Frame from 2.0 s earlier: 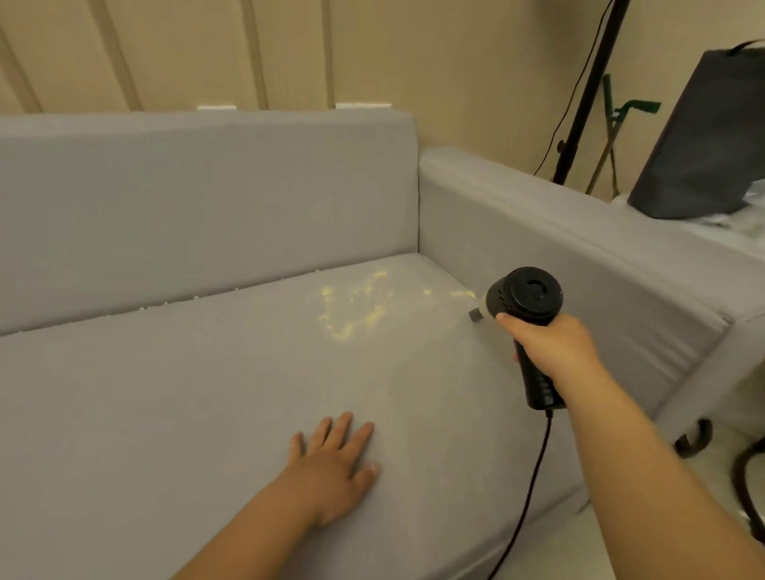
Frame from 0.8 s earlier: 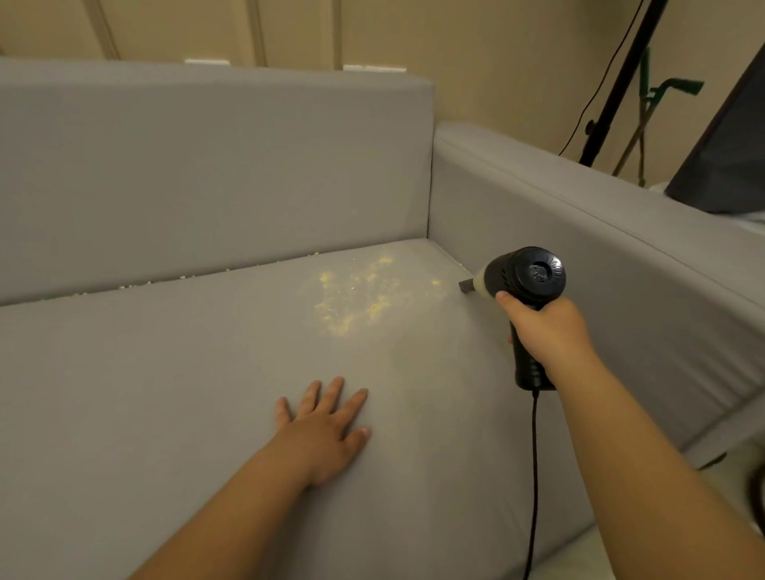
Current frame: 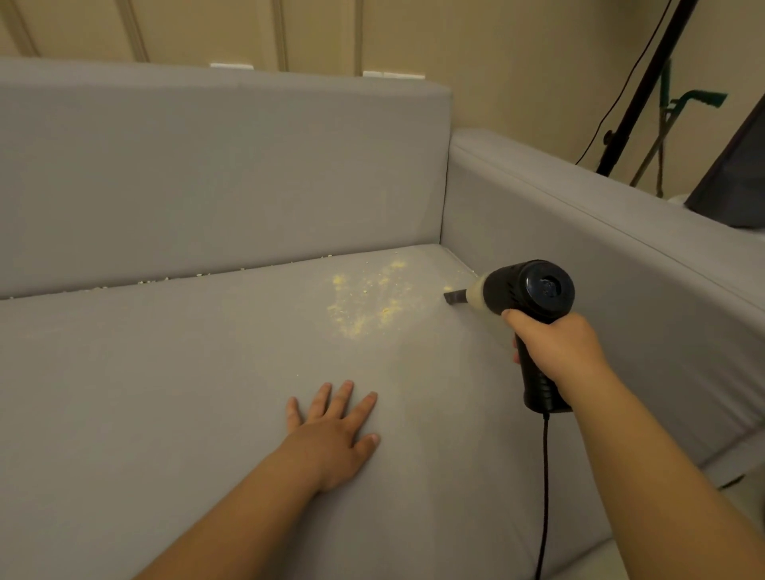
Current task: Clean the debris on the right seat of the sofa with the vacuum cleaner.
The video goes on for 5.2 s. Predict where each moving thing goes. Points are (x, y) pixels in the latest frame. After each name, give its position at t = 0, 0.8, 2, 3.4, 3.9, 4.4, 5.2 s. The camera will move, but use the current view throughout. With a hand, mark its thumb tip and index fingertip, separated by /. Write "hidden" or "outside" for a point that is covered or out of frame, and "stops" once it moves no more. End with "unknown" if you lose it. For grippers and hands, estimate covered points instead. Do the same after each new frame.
black handheld vacuum cleaner: (528, 303) (512, 301) (507, 329) (511, 330) (477, 306) (452, 303) (441, 248)
right hand: (507, 319)/(512, 328) (482, 302)/(491, 310) (481, 344)/(488, 358) (484, 354)/(493, 368) (454, 327)/(462, 333) (427, 317)/(436, 320) (417, 254)/(431, 263)

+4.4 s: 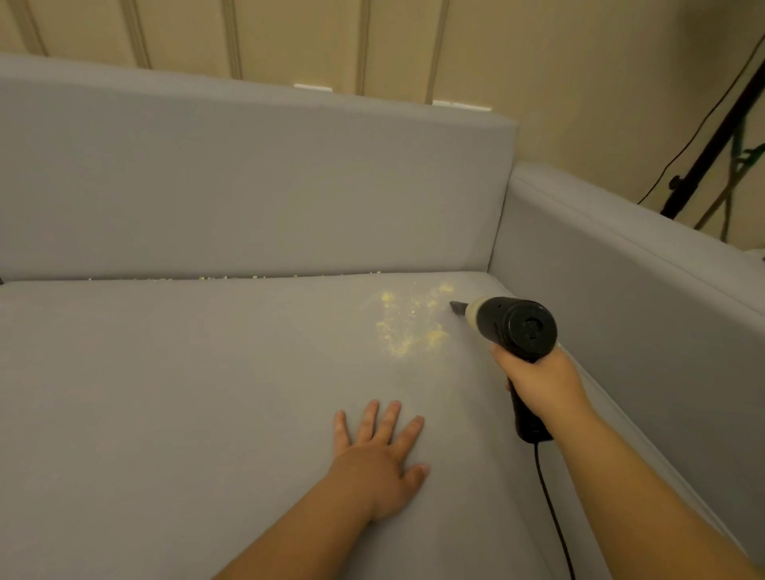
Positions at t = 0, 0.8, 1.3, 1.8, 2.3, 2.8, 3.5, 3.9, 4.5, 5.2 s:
black handheld vacuum cleaner: (518, 336) (504, 278) (484, 277) (518, 289) (501, 284) (485, 282) (511, 307) (514, 320) (485, 317) (494, 326)
right hand: (490, 347)/(499, 352) (479, 281)/(491, 291) (466, 292)/(474, 298) (492, 296)/(502, 309) (476, 293)/(485, 303) (463, 292)/(472, 301) (484, 314)/(494, 322) (488, 327)/(496, 336) (462, 326)/(471, 336) (470, 332)/(477, 341)

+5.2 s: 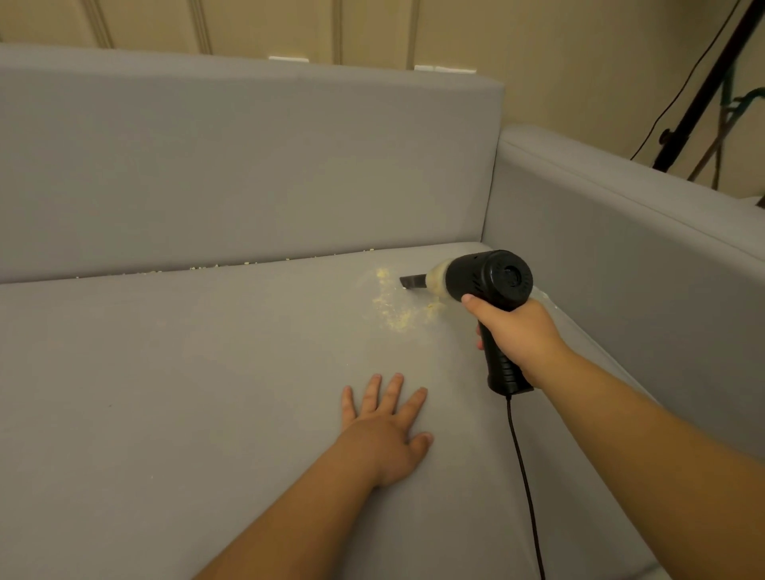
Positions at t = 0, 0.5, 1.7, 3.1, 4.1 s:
black handheld vacuum cleaner: (490, 289) (506, 299) (528, 318) (548, 322) (531, 326)
left hand: (430, 430)/(424, 384) (428, 429)/(422, 384) (416, 427)/(407, 383) (384, 464)/(373, 414) (386, 465)/(373, 414)
right hand: (467, 297)/(474, 306) (475, 304)/(484, 314) (493, 323)/(502, 336) (509, 333)/(524, 343) (500, 348)/(511, 352)

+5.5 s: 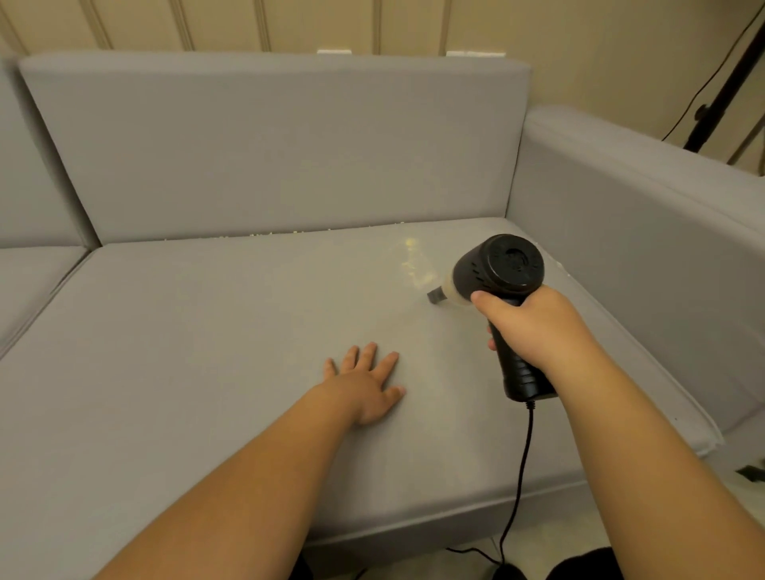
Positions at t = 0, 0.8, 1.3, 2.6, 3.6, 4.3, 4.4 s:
black handheld vacuum cleaner: (500, 281) (496, 283) (491, 286) (481, 276) (470, 258) (466, 237) (459, 231)
left hand: (402, 384)/(392, 349) (406, 380)/(395, 345) (406, 380)/(394, 346) (406, 376)/(396, 343) (401, 353)/(386, 322) stops
right hand: (476, 292)/(484, 308) (475, 296)/(480, 306) (469, 298)/(476, 310) (461, 289)/(466, 302) (452, 274)/(455, 283) (449, 251)/(455, 260) (440, 245)/(445, 256)

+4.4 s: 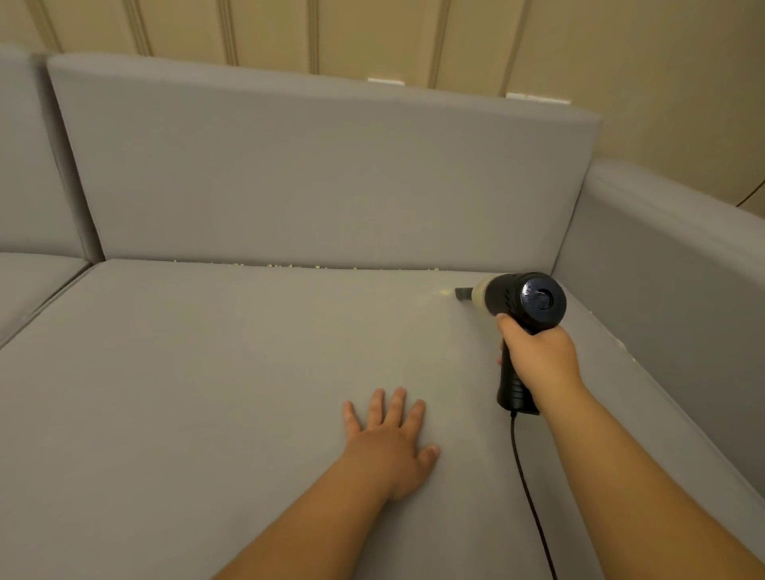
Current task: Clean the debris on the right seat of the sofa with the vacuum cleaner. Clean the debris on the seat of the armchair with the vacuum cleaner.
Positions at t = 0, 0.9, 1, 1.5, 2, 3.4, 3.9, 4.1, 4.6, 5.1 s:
black handheld vacuum cleaner: (526, 307) (490, 300) (511, 310) (479, 347) (318, 422) (84, 391) hidden hidden hidden hidden
left hand: (436, 442)/(420, 395) (436, 442)/(421, 396) (436, 441)/(422, 396) (370, 448)/(359, 403) (150, 535)/(138, 457) outside unknown
right hand: (499, 321)/(503, 334) (471, 318)/(477, 326) (492, 332)/(498, 342) (457, 369)/(466, 378) (275, 469)/(299, 473) (31, 485)/(60, 468) unknown

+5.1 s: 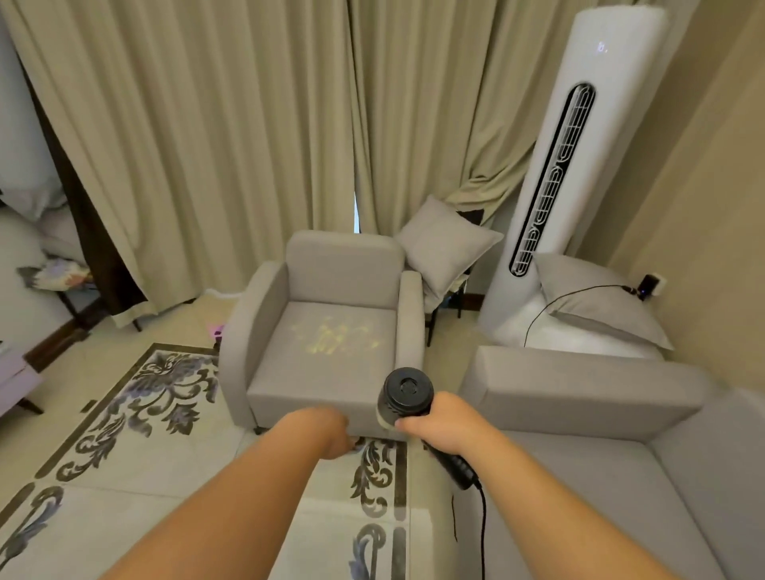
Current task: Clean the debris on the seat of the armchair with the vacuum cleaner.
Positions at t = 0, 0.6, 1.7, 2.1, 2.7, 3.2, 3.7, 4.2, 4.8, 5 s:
black handheld vacuum cleaner: (406, 401) (349, 314) (336, 306) (330, 308) (318, 316) (325, 326) (327, 332) (318, 345) (344, 321) (339, 323)
left hand: (354, 436)/(341, 421) (316, 347)/(313, 346) (308, 365)/(302, 347) (303, 368)/(298, 350) (305, 370)/(298, 351) (303, 386)/(302, 364) (302, 387)/(301, 367) (303, 390)/(304, 371) (306, 378)/(306, 362) (309, 374)/(309, 358)
right hand: (398, 423)/(406, 422) (339, 322)/(344, 322) (330, 315)/(332, 313) (326, 318)/(327, 315) (315, 326)/(316, 326) (323, 337)/(324, 334) (323, 343)/(325, 339) (319, 357)/(319, 349) (338, 329)/(340, 328) (335, 333)/(336, 332)

